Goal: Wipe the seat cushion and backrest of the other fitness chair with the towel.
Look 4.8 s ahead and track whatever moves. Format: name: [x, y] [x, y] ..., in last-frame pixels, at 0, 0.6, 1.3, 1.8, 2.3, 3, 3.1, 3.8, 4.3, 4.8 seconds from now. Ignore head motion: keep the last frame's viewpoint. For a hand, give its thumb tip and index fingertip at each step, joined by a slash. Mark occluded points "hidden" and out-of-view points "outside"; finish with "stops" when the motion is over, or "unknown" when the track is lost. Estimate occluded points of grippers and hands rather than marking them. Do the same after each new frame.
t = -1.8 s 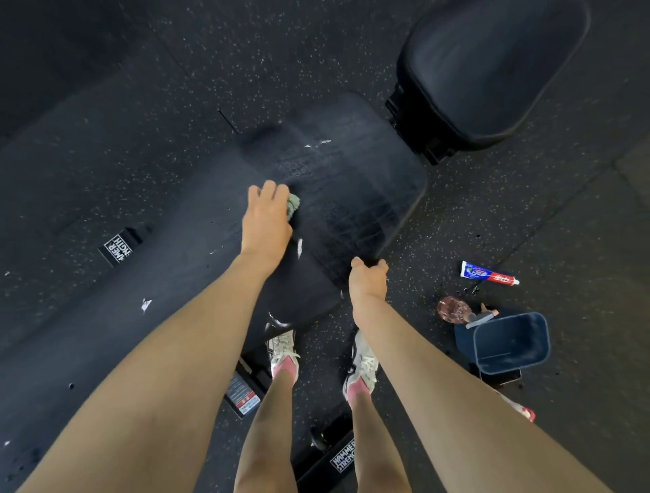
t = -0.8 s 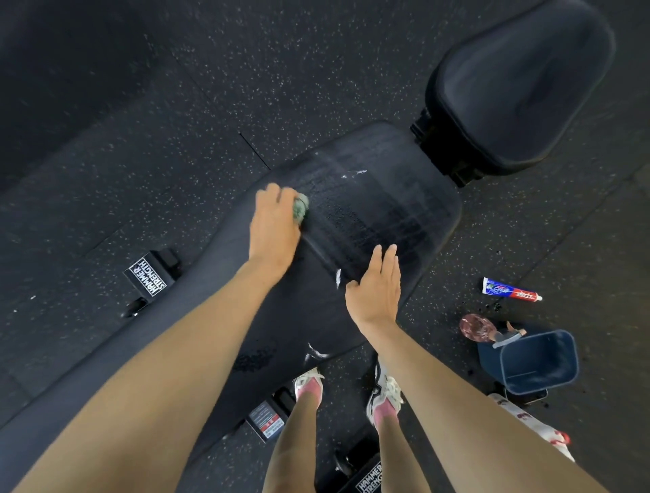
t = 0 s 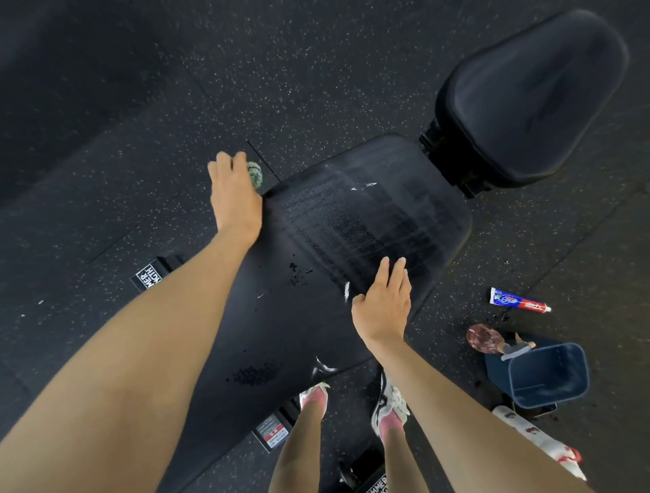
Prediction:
small green towel: [254, 176] [302, 242] [315, 272] [300, 269] [374, 338] [357, 305] [347, 283] [350, 305] [353, 311] [363, 326]
left hand: [242, 191]/[238, 159] [284, 277]/[291, 244] [298, 298]/[303, 266] [288, 290]/[294, 260] [350, 347]/[373, 321] [338, 324]/[348, 299] [328, 302]/[338, 276] [332, 311]/[342, 288] [336, 331]/[342, 296] [346, 349]/[356, 317]
right hand: [366, 293]/[393, 255] [366, 296]/[392, 257] [386, 308]/[404, 272] [399, 313]/[410, 279] [413, 327]/[434, 297] [415, 330]/[410, 325] [410, 324]/[407, 315] [409, 330]/[411, 316] [419, 330]/[411, 319] [422, 324]/[409, 321]

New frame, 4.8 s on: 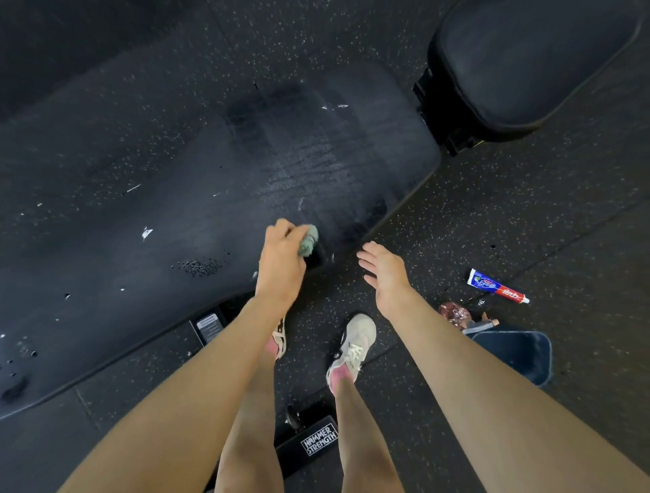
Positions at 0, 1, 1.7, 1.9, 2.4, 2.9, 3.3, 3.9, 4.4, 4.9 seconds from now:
small green towel: [309, 240] [313, 270] [346, 265] [326, 256] [298, 239] [254, 173] [259, 199] [200, 108] [239, 160] [208, 138]
left hand: [288, 258]/[304, 231] [291, 280]/[306, 263] [324, 279]/[334, 253] [304, 273]/[318, 255] [280, 253]/[294, 230] [224, 187]/[245, 166] [237, 204]/[257, 189] [194, 119]/[193, 100] [218, 181]/[230, 155] [186, 152]/[198, 125]
right hand: [367, 248]/[359, 249] [371, 249]/[355, 256] [367, 256]/[354, 262] [357, 257]/[347, 263] [336, 257]/[348, 256] [303, 229]/[369, 229] [273, 203]/[336, 182] [271, 204]/[331, 180] [273, 205]/[331, 181] [277, 208]/[331, 179]

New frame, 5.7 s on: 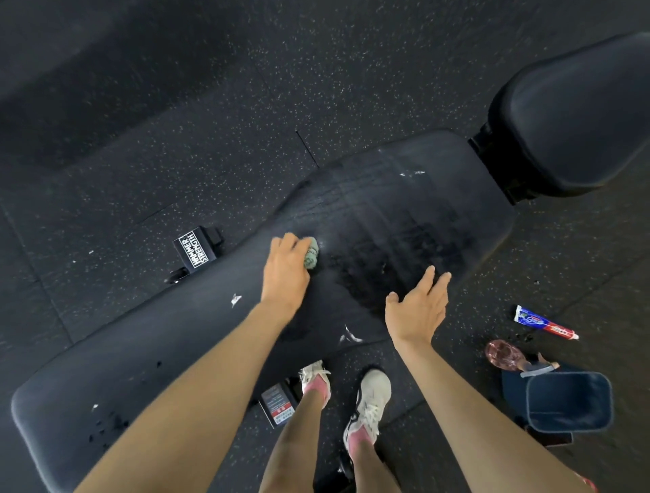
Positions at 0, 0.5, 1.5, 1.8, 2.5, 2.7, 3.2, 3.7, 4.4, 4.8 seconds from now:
small green towel: [311, 254] [312, 268] [389, 345] [403, 349] [345, 353] [334, 356] [347, 329] [360, 345] [359, 351] [362, 346]
left hand: [290, 269]/[305, 244] [293, 289]/[306, 260] [376, 354]/[386, 327] [382, 371]/[402, 345] [328, 364]/[347, 359] [311, 367]/[337, 357] [332, 350]/[342, 324] [343, 367]/[351, 344] stops
right hand: [395, 295]/[436, 268] [409, 317]/[435, 312] [425, 330]/[416, 324] [432, 324]/[417, 326] [416, 329]/[401, 337] [408, 337]/[394, 344] [386, 339]/[378, 344] [380, 335]/[375, 346] [379, 332]/[380, 338] [379, 331]/[383, 341]

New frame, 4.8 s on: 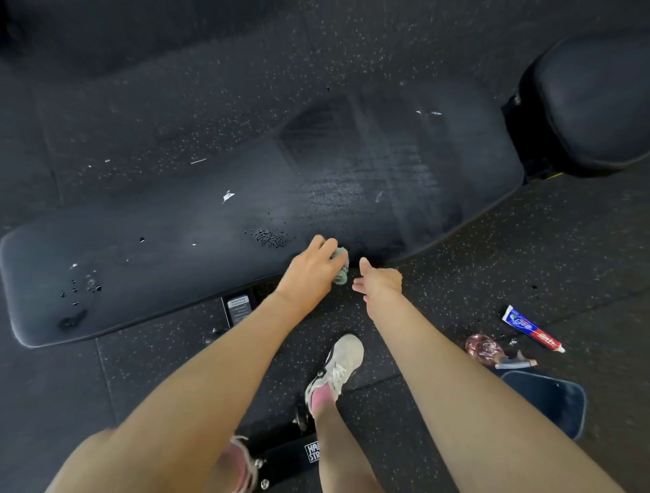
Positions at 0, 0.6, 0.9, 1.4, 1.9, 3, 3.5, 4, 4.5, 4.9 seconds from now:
small green towel: [340, 266] [333, 259] [315, 212] [306, 230] [267, 135] [293, 202] [269, 200] [270, 192] [307, 252] [283, 275]
left hand: [316, 282]/[332, 263] [307, 268]/[327, 248] [289, 220]/[307, 208] [282, 238]/[305, 230] [251, 143]/[270, 129] [270, 208]/[290, 198] [250, 209]/[270, 202] [246, 200]/[264, 179] [284, 263]/[306, 242] [266, 275]/[294, 271]
right hand: [361, 262]/[363, 275] [364, 262]/[351, 278] [342, 257]/[348, 272] [336, 251]/[356, 273] [328, 242]/[357, 274] [326, 241]/[349, 271] [346, 252]/[347, 270] [343, 256]/[343, 268] [356, 263]/[338, 267] [371, 271]/[345, 273]

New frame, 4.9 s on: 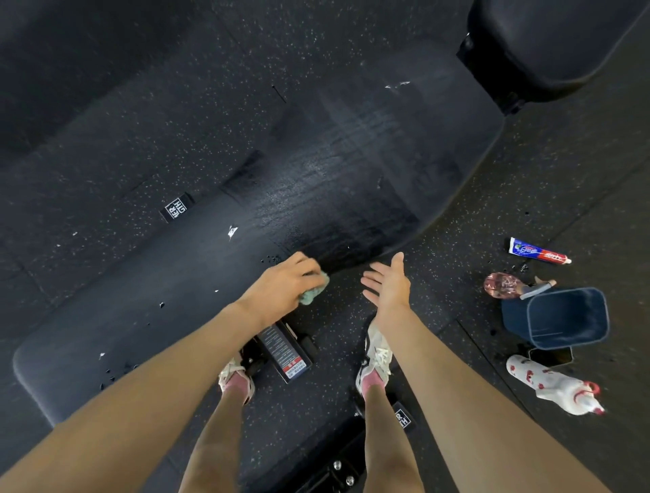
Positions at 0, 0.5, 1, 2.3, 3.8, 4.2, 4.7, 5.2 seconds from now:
small green towel: [314, 290] [320, 279] [300, 299] [229, 241] [278, 271] [180, 173] [253, 260] [250, 266]
left hand: [298, 296]/[323, 282] [300, 298]/[316, 268] [277, 311]/[291, 290] [204, 262]/[212, 250] [264, 269]/[269, 265] [161, 191]/[173, 171] [230, 282]/[248, 250] [233, 292]/[241, 262]
right hand: [396, 256]/[369, 266] [364, 256]/[350, 273] [327, 283]/[321, 289] [295, 271]/[333, 284] [334, 272]/[322, 283] [336, 271]/[327, 282] [335, 271]/[328, 283] [322, 281]/[315, 290]

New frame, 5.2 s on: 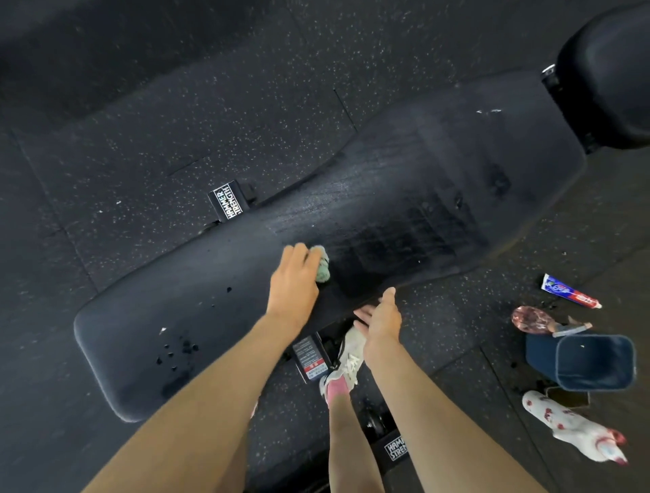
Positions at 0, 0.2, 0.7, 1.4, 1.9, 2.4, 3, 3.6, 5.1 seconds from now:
small green towel: [321, 265] [339, 300] [342, 314] [368, 314] [313, 337] [280, 267] [267, 253] [280, 292] [285, 327]
left hand: [301, 287]/[313, 259] [315, 319]/[340, 291] [322, 330]/[341, 305] [354, 309]/[379, 303] [291, 343]/[314, 331] [259, 267]/[283, 257] [244, 255]/[258, 249] [254, 294]/[273, 283] [257, 332]/[282, 312]
right hand: [388, 291]/[374, 298] [386, 296]/[366, 302] [395, 295]/[365, 304] [422, 301]/[389, 304] [353, 340]/[327, 329] [324, 322]/[324, 323] [298, 307]/[332, 324] [268, 312]/[332, 300] [315, 345]/[340, 308]

